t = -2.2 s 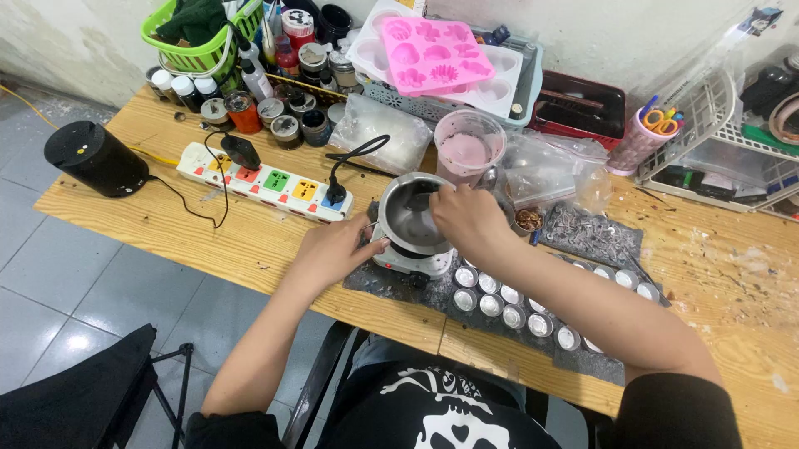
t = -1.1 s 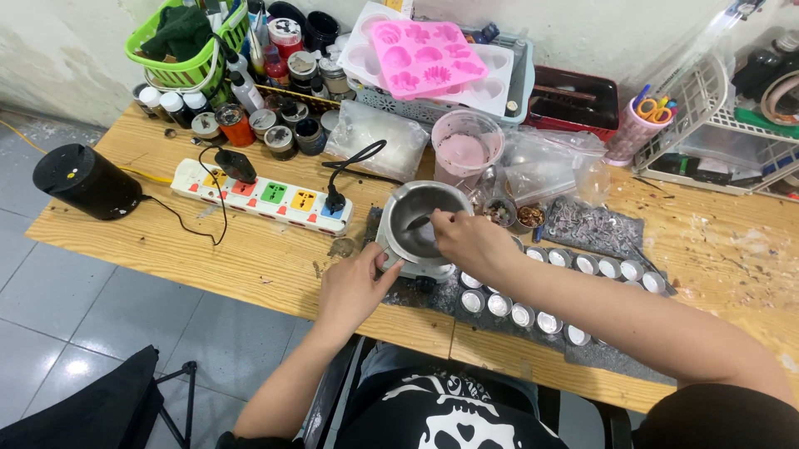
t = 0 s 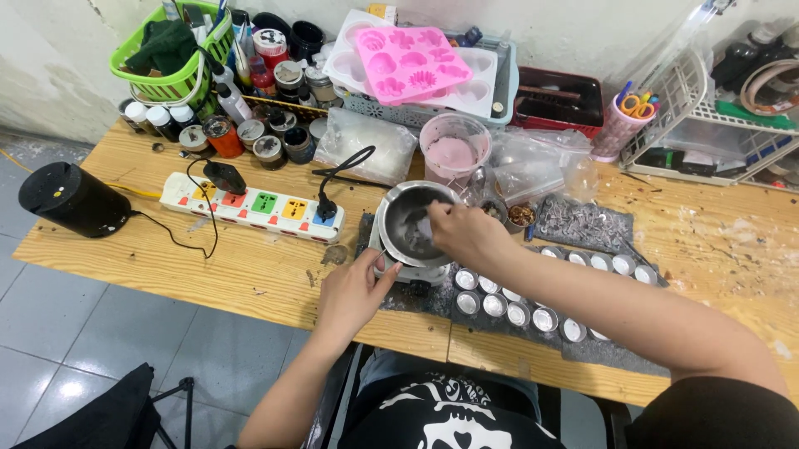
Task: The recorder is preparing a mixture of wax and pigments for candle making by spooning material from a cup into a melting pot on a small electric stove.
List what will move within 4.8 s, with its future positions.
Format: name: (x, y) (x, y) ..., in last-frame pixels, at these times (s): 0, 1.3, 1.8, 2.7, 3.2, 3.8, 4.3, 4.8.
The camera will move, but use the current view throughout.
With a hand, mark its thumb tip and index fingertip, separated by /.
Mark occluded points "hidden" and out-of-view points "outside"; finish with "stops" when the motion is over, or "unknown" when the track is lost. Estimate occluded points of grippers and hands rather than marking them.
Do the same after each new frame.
metal spoon: (418, 216) (431, 221) (440, 197) (425, 213) (433, 196) (422, 216) (420, 222) (429, 214)
right hand: (456, 226)/(458, 215) (468, 229)/(449, 206) (466, 218)/(461, 199) (461, 237)/(451, 209) (457, 218)/(446, 187) (456, 238)/(451, 226) (458, 238)/(459, 228) (455, 231)/(444, 208)

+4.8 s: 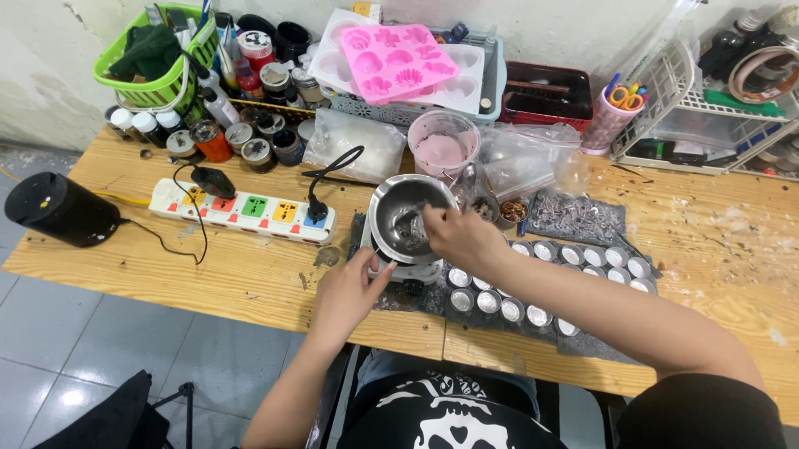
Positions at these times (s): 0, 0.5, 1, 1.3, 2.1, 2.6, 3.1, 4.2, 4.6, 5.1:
metal spoon: (421, 213) (428, 212) (429, 220) (422, 234) (431, 232) (431, 235) (431, 242) (413, 235) (442, 208) (460, 220)
left hand: (393, 268)/(371, 272) (389, 255)/(366, 257) (386, 256)/(363, 259) (381, 262)/(358, 264) (380, 265)/(357, 267) (379, 266)/(360, 265) (380, 265)/(361, 263) (381, 266)/(359, 267) (374, 263)/(355, 248) (369, 260)/(355, 244)
right hand: (447, 229)/(435, 207) (463, 218)/(468, 210) (466, 228)/(466, 225) (458, 239)/(457, 237) (464, 242)/(465, 240) (462, 244)/(463, 239) (469, 252)/(473, 250) (445, 239)/(444, 233) (476, 218)/(470, 208) (503, 233)/(464, 213)

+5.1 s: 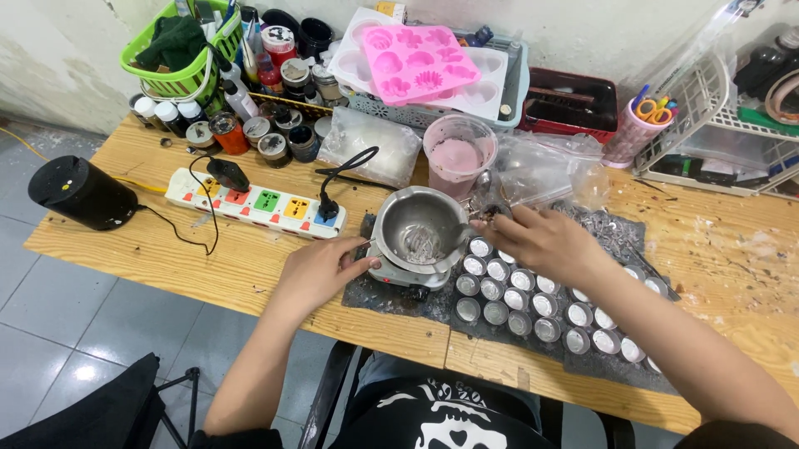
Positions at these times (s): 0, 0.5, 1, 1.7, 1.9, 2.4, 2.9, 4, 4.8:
metal spoon: (471, 228) (485, 136) (466, 141) (463, 147) (460, 148) (474, 130) (629, 80) (608, 238) (595, 244)
plastic cup of pink wax: (458, 153) (458, 153) (458, 153) (454, 157) (452, 154) (458, 145) (589, 107) (595, 258) (584, 253)
left hand: (377, 264)/(363, 247) (370, 230)/(356, 224) (416, 186)/(408, 138) (442, 184)/(452, 137) (446, 187)/(463, 130) (461, 172)/(471, 127) (575, 177)/(560, 44) (610, 289)/(575, 230) (602, 287)/(563, 228)
right hand: (514, 244)/(474, 222) (513, 146)/(499, 129) (486, 148)/(489, 151) (486, 148)/(487, 151) (488, 152)/(488, 156) (499, 140)/(500, 137) (683, 102)/(672, 82) (641, 272)/(638, 241) (628, 280)/(621, 245)

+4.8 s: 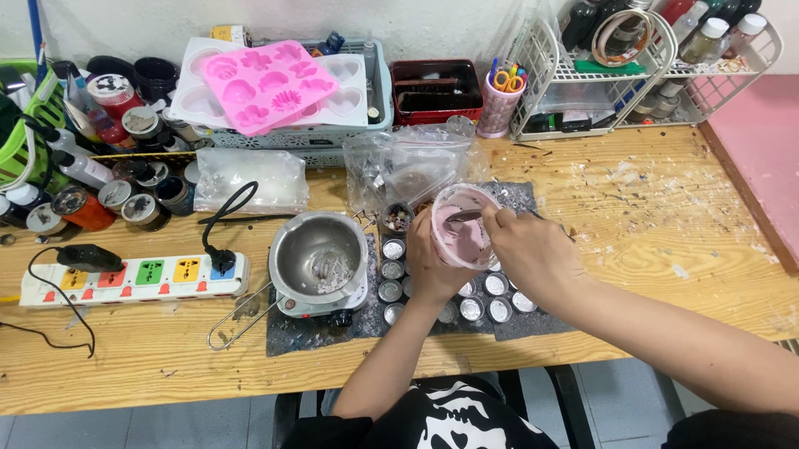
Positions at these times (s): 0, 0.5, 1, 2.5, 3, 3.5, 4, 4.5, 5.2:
metal spoon: (474, 215) (463, 217) (472, 224) (463, 232) (467, 221) (467, 215) (501, 196) (469, 220) (445, 216)
plastic cup of pink wax: (463, 228) (468, 235) (466, 236) (447, 226) (438, 232) (433, 227) (440, 218) (435, 227) (442, 231)
left hand: (493, 252)/(440, 209) (492, 259)/(443, 216) (486, 250)/(441, 222) (481, 253)/(417, 200) (475, 249)/(407, 193) (470, 245)/(415, 201) (471, 248)/(431, 205) (470, 245)/(402, 205) (471, 245)/(422, 207)
right hand: (510, 240)/(496, 210) (511, 235)/(486, 200) (509, 236)/(484, 209) (466, 196)/(461, 197) (357, 209)/(353, 203) (324, 218)/(323, 211) (331, 228)/(325, 235) (493, 233)/(511, 201) (470, 218)/(487, 211)

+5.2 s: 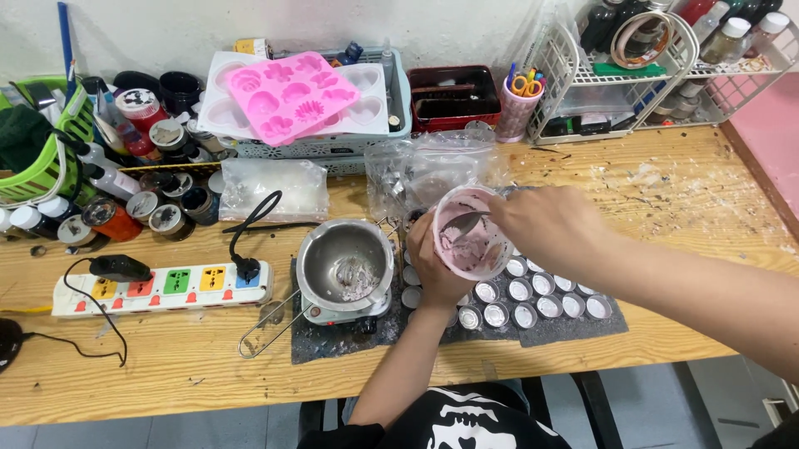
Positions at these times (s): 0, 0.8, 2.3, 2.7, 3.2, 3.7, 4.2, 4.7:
metal spoon: (472, 220) (481, 231) (478, 246) (477, 244) (491, 244) (486, 246) (481, 250) (493, 255)
plastic cup of pink wax: (469, 234) (478, 239) (489, 253) (490, 252) (492, 254) (483, 250) (483, 247) (508, 265)
left hand: (497, 248)/(448, 211) (492, 253)/(451, 228) (504, 272)/(476, 220) (512, 280)/(470, 226) (505, 268)/(472, 238) (501, 260)/(462, 231) (504, 259)/(457, 230) (531, 281)/(507, 256)
right hand: (497, 221)/(514, 213) (519, 248)/(519, 225) (507, 241)/(506, 229) (506, 246)/(495, 225) (529, 259)/(526, 247) (521, 261)/(523, 253) (519, 269)/(519, 267) (539, 274)/(541, 265)

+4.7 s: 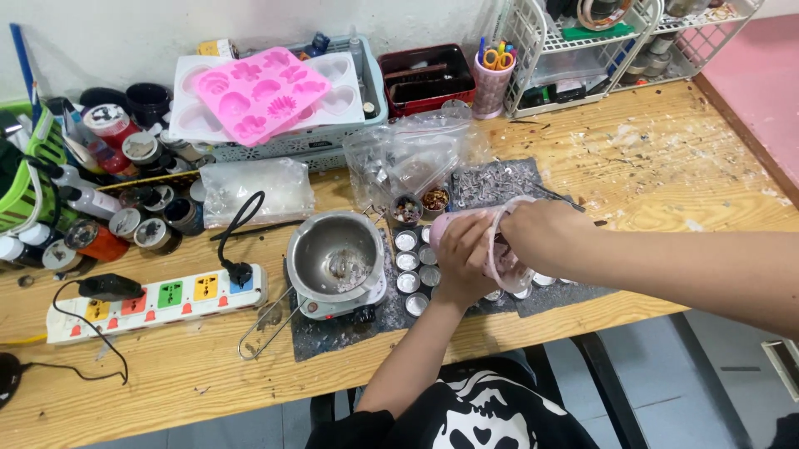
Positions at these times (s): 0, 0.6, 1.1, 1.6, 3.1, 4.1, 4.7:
metal spoon: (477, 235) (492, 239) (485, 230) (469, 218) (467, 206) (332, 221) (473, 215)
plastic cup of pink wax: (492, 242) (489, 242) (483, 226) (463, 210) (458, 202) (463, 189) (459, 217)
left hand: (516, 256)/(489, 233) (508, 253)/(484, 230) (495, 235)/(467, 213) (495, 231)/(439, 195) (499, 224)/(454, 179) (471, 227)/(426, 197) (483, 234)/(440, 190)
right hand: (524, 247)/(526, 239) (517, 256)/(517, 245) (505, 240)/(512, 244) (488, 229)/(494, 226) (484, 216)/(490, 217) (368, 210)/(359, 201) (513, 214)/(505, 198)

